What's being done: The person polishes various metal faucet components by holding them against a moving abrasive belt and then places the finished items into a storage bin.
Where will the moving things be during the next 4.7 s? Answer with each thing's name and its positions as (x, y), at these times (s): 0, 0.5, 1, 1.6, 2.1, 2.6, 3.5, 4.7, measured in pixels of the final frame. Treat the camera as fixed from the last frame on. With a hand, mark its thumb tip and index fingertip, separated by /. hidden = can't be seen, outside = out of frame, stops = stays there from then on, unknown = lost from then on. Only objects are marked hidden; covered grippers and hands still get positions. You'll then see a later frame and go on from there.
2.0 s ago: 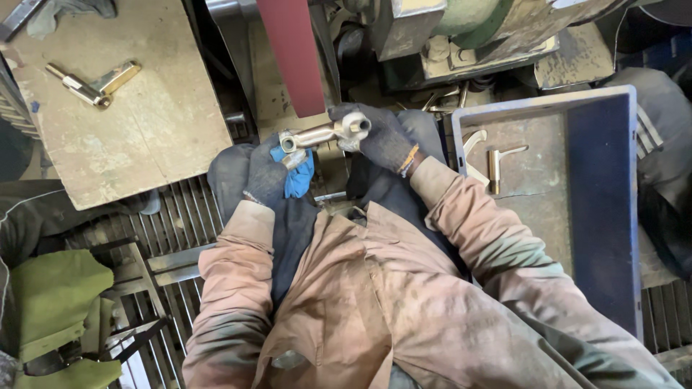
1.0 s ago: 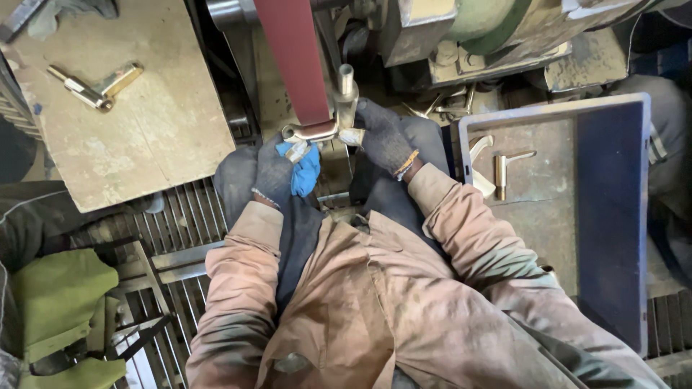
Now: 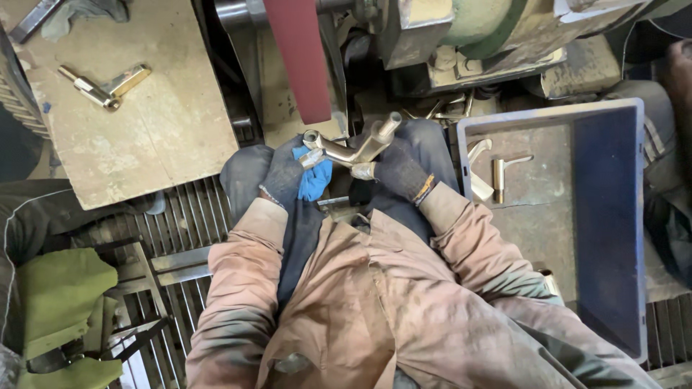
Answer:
brass faucet body with narrow stem: (355, 152) (368, 142) (365, 140) (375, 162) (486, 192) (554, 188) (521, 209) (521, 209)
blue cloth rag: (314, 176) (322, 168) (320, 170) (321, 186) (324, 185) (326, 185) (231, 185) (141, 170)
left hand: (321, 152)/(321, 142) (329, 140)/(331, 143) (325, 141)/(327, 146) (334, 170)/(336, 150) (341, 179)/(339, 159) (340, 176)/(341, 159) (244, 179)/(222, 152) (149, 166)/(131, 158)
right hand: (356, 171)/(358, 145) (365, 150)/(365, 143) (362, 152)/(361, 136) (380, 182)/(385, 163) (468, 205)/(478, 176) (564, 185)/(557, 178) (486, 155)/(472, 142) (409, 144)/(405, 137)

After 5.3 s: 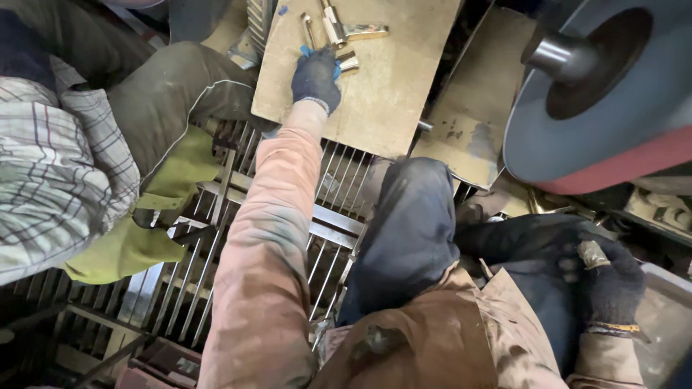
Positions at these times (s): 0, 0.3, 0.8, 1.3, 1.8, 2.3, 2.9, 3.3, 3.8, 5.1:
brass faucet body with wide barrel: (339, 62) (354, 90) (363, 115) (354, 177) (450, 256) (459, 252) (485, 181) (488, 171) (474, 177) (484, 179)
blue cloth rag: (333, 70) (319, 82) (357, 122) (347, 214) (435, 288) (438, 270) (460, 196) (469, 190) (448, 189) (461, 197)
left hand: (331, 80)/(331, 51) (343, 102)/(346, 85) (363, 132)/(359, 117) (347, 178)/(356, 162) (457, 251)/(464, 229) (455, 251)/(469, 230) (482, 174)/(484, 172) (493, 158)/(482, 166) (474, 150)/(475, 156) (485, 168)/(478, 170)
right hand: (586, 243)/(584, 236) (584, 235)/(582, 229) (574, 251)/(576, 240) (565, 273)/(568, 262) (507, 291)/(509, 261) (518, 282)/(534, 258) (550, 216)/(545, 200) (549, 200)/(541, 194) (550, 197)/(539, 201) (550, 204)/(543, 203)

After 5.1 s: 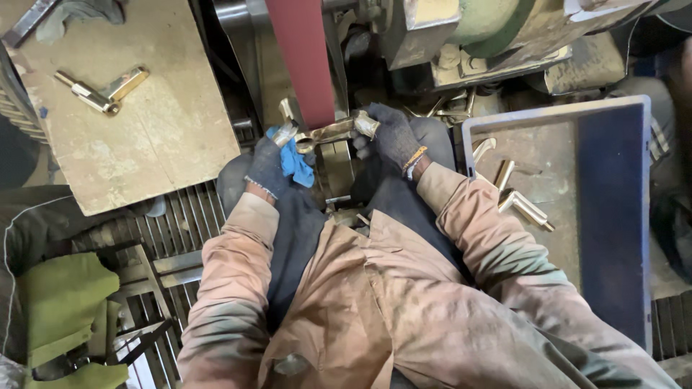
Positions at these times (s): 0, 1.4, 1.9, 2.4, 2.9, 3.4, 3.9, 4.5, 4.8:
brass faucet body with wide barrel: (306, 133) (296, 134) (294, 134) (283, 135) (281, 134) (283, 135) (285, 142) (310, 185) (311, 183)
blue cloth rag: (294, 161) (287, 164) (286, 162) (273, 168) (273, 167) (272, 168) (271, 177) (299, 222) (302, 218)
left hand: (289, 126)/(292, 130) (276, 126)/(288, 126) (275, 125)/(287, 120) (263, 129)/(271, 131) (260, 129)/(272, 131) (257, 129)/(271, 129) (263, 135)/(279, 131) (299, 194)/(306, 178) (312, 194)/(314, 177)
right hand: (359, 119)/(356, 120) (349, 123)/(349, 124) (342, 123)/(340, 129) (338, 130)/(335, 128) (335, 126)/(331, 123) (331, 129)/(329, 131) (330, 130)/(330, 134) (377, 138)/(356, 134) (366, 182)/(368, 138)

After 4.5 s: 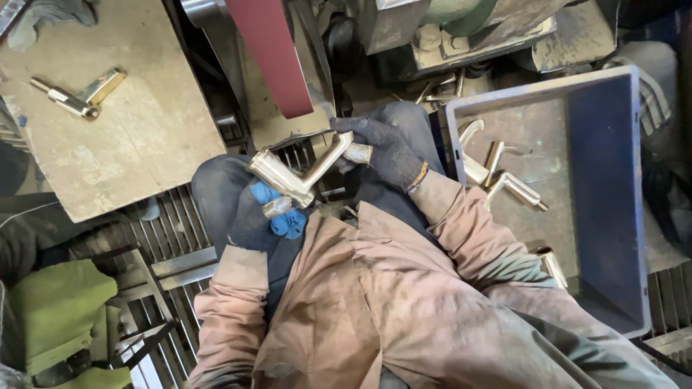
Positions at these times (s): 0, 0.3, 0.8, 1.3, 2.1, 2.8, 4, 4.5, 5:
brass faucet body with wide barrel: (293, 179) (296, 179) (341, 182) (358, 173) (339, 123) (336, 109) (336, 111) (338, 102) (339, 111)
blue cloth rag: (284, 217) (288, 213) (270, 198) (228, 199) (266, 143) (272, 142) (271, 154) (281, 146) (288, 150)
left hand: (282, 189)/(289, 173) (297, 189)/(299, 172) (291, 193)/(264, 165) (250, 203)/(222, 178) (287, 146)/(277, 127) (286, 136)/(280, 122) (284, 147)/(277, 130) (291, 134)/(287, 122) (293, 133)/(291, 124)
right hand: (357, 129)/(335, 126) (347, 173)/(345, 128) (351, 214)/(342, 173) (366, 213)/(353, 182) (336, 148)/(333, 111) (335, 115)/(335, 110) (338, 126)/(334, 99) (342, 100)/(338, 109) (340, 89)/(334, 116)

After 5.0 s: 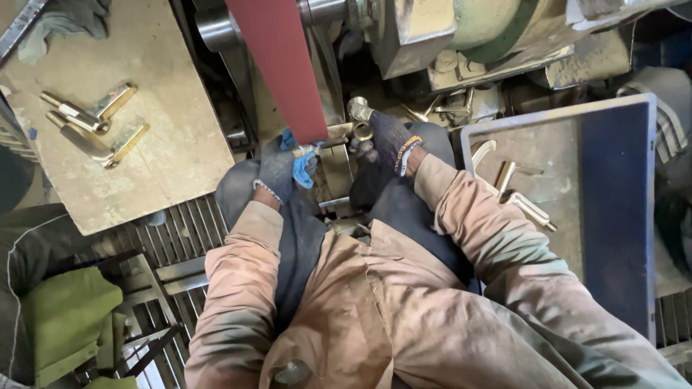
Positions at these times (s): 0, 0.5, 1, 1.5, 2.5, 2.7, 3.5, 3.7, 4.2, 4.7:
brass faucet body with wide barrel: (354, 125) (349, 119) (351, 126) (341, 117) (335, 119) (338, 133) (331, 127) (332, 137) (333, 125) (331, 137)
blue cloth rag: (301, 163) (287, 163) (295, 167) (281, 168) (278, 170) (284, 173) (277, 172) stops
left hand: (306, 146)/(304, 136) (296, 149)/(289, 133) (294, 142)/(297, 142) (288, 150)/(280, 134) (281, 152)/(276, 139) (283, 147)/(283, 146) (275, 146)/(275, 143) (278, 143)/(278, 146) (274, 142)/(274, 139) (276, 142)/(278, 144)
right hand: (356, 104)/(349, 131) (349, 127)/(348, 120) (347, 109)/(344, 129) (342, 126)/(340, 121) (342, 122)/(335, 123) (337, 116)/(333, 135) (334, 118)/(327, 134) (330, 122)/(323, 137) (333, 127)/(327, 136) (324, 129)/(321, 134)

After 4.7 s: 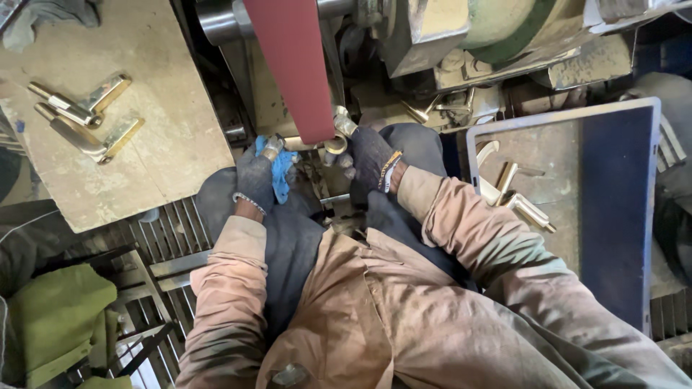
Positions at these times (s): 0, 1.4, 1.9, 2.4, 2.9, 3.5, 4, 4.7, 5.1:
brass faucet body with wide barrel: (334, 137) (344, 135) (336, 125) (338, 120) (335, 120) (337, 133) (345, 177) (351, 170) (363, 160)
blue cloth rag: (280, 171) (275, 177) (279, 171) (282, 170) (285, 173) (282, 186) (280, 193) (280, 193) (294, 188)
left hand: (278, 140)/(279, 142) (288, 170)/(279, 146) (285, 154)/(280, 140) (284, 149)/(283, 139) (282, 146)/(284, 143) (275, 159)/(284, 156) (282, 177)/(281, 159) (291, 186)/(286, 162) (301, 170)/(302, 154)
right hand: (328, 129)/(324, 133) (345, 158)/(342, 116) (339, 149)/(340, 129) (340, 139)/(334, 119) (337, 130)/(333, 127) (343, 146)/(337, 146) (344, 186)/(337, 159) (350, 178)/(346, 148) (359, 185)/(360, 170)

